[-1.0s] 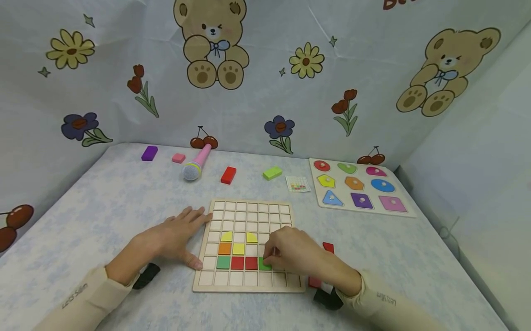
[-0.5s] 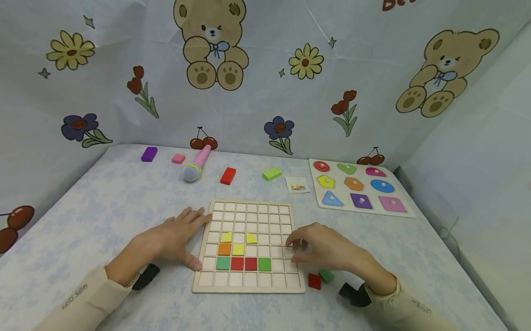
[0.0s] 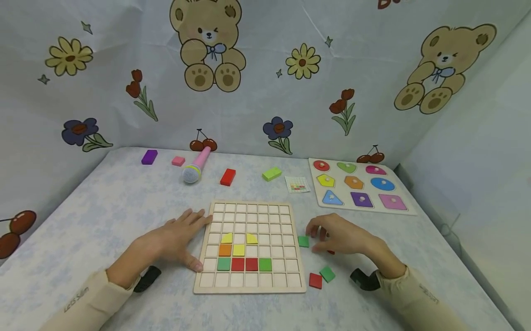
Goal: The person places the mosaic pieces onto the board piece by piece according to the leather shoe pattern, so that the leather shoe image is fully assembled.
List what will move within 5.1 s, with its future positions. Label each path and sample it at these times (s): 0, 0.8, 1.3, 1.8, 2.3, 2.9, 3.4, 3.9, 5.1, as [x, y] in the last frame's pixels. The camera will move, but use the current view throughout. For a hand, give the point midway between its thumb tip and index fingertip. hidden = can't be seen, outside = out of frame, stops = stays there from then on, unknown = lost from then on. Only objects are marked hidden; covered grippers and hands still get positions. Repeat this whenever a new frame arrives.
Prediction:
teal green square tile: [304, 242] [304, 242] [293, 257] [278, 266] stops
teal green square tile: [327, 274] [327, 274] [327, 274] [327, 274] [327, 274] [327, 274] [322, 268] [307, 247] [251, 250]
right hand: [313, 245] [306, 245] [296, 261] [282, 273] [301, 262] [322, 262] [325, 268] [311, 252] [260, 256]

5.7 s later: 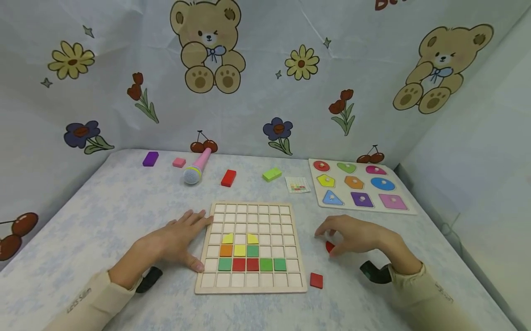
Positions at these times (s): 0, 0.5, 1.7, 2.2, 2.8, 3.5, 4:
red square tile: [316, 280] [317, 279] [271, 245] [265, 250] stops
red square tile: [329, 246] [329, 246] hidden hidden [327, 245] [318, 238] [306, 235]
right hand: [324, 247] [321, 273] [279, 251] [273, 253] [326, 246] [321, 243] [306, 238]

